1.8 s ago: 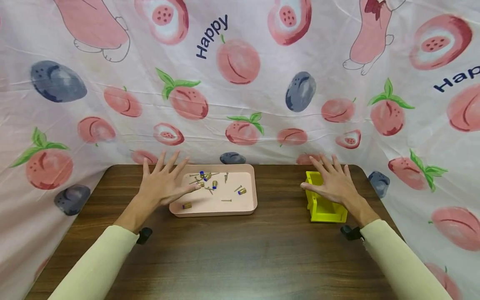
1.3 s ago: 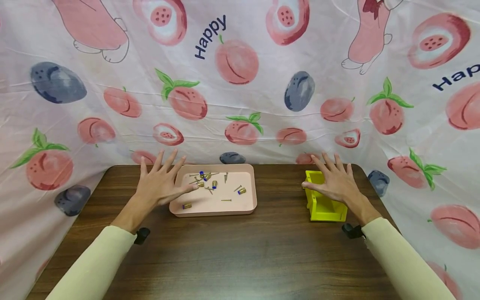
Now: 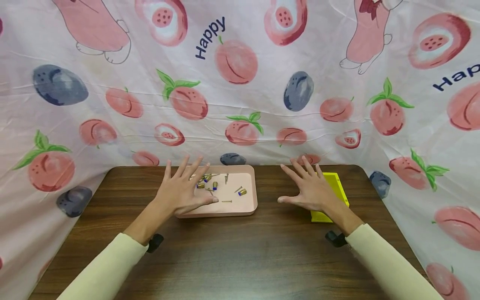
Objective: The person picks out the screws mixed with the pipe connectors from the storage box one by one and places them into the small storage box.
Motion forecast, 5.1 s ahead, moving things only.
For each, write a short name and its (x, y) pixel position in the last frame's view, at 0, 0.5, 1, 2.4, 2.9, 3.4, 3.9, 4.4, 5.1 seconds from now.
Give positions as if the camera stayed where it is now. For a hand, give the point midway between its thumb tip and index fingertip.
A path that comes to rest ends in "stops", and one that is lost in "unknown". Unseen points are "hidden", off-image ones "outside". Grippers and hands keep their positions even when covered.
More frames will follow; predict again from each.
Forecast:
pink plastic tray: (215, 191) (215, 191) (215, 191) (215, 191) (214, 187) (215, 187) (216, 189) (218, 191) (224, 198)
long metal screw: (227, 202) (227, 202) (227, 202) (227, 202) (226, 198) (226, 198) (228, 200) (230, 203) (236, 209)
long metal screw: (238, 190) (238, 190) (238, 190) (238, 190) (238, 187) (238, 187) (239, 189) (241, 191) (247, 197)
left hand: (204, 180) (200, 178) (179, 166) (168, 185) (169, 185) (168, 185) (169, 186) (171, 189) (177, 195)
right hand: (272, 180) (261, 181) (262, 171) (248, 185) (246, 186) (246, 186) (248, 188) (251, 190) (257, 197)

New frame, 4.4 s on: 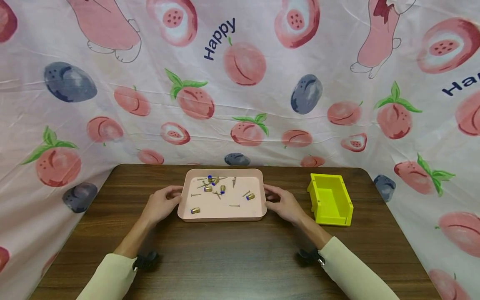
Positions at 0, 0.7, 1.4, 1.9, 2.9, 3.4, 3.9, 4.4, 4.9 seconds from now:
pink plastic tray: (223, 194) (229, 201) (238, 207) (244, 212) (252, 218) (254, 222) stops
long metal screw: (235, 206) (241, 212) (249, 219) (256, 223) (264, 230) (266, 234) stops
long metal screw: (246, 194) (252, 200) (261, 206) (267, 209) (274, 216) (276, 220) stops
left hand: (174, 191) (181, 198) (189, 205) (194, 210) (201, 216) stops
right hand: (256, 193) (262, 200) (271, 207) (278, 210) (287, 218) (290, 221) (291, 223) (320, 204) (345, 202)

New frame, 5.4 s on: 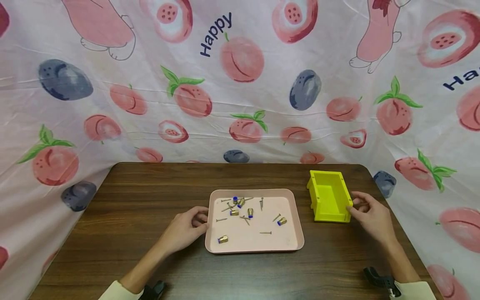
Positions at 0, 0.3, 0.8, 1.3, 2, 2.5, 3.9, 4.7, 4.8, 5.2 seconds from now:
small yellow storage bin: (330, 196) (330, 196) (330, 197) (333, 202) (337, 209) stops
right hand: (341, 200) (339, 201) (339, 201) (342, 206) (346, 212) (349, 209) (288, 192) (269, 203) (267, 205) (260, 212)

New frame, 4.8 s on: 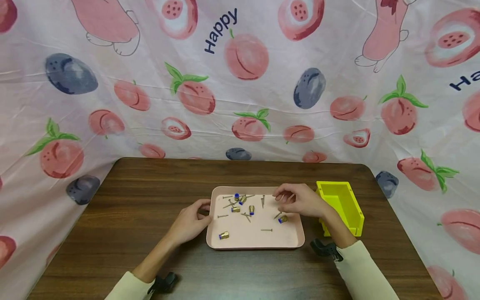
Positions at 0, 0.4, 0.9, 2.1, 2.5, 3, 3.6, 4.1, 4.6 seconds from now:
long metal screw: (267, 230) (267, 230) (267, 230) (265, 227) (266, 226) (266, 225) (272, 220) (280, 213) (295, 202)
right hand: (268, 203) (261, 210) (260, 218) (262, 226) (262, 225) (263, 220) (266, 215) (274, 209) (292, 200)

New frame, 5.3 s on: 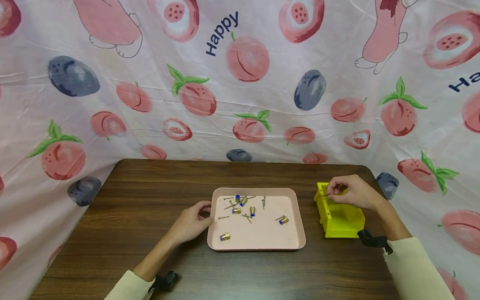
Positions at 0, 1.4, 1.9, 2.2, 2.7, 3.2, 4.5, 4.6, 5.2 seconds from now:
right hand: (319, 197) (325, 196) (322, 189) (315, 189) (301, 189) (289, 190) (269, 195) (269, 197) (269, 203)

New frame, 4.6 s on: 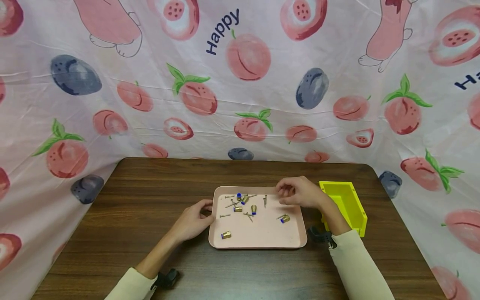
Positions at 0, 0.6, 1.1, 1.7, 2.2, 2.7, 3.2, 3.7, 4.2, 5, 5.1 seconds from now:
long metal screw: (280, 217) (280, 217) (280, 217) (280, 217) (280, 217) (278, 213) (272, 212) (274, 203) (276, 199) (285, 194) (288, 193)
right hand: (270, 196) (270, 202) (272, 201) (272, 204) (273, 211) (270, 212) (268, 210) (269, 203) (270, 199) (280, 194) (282, 194)

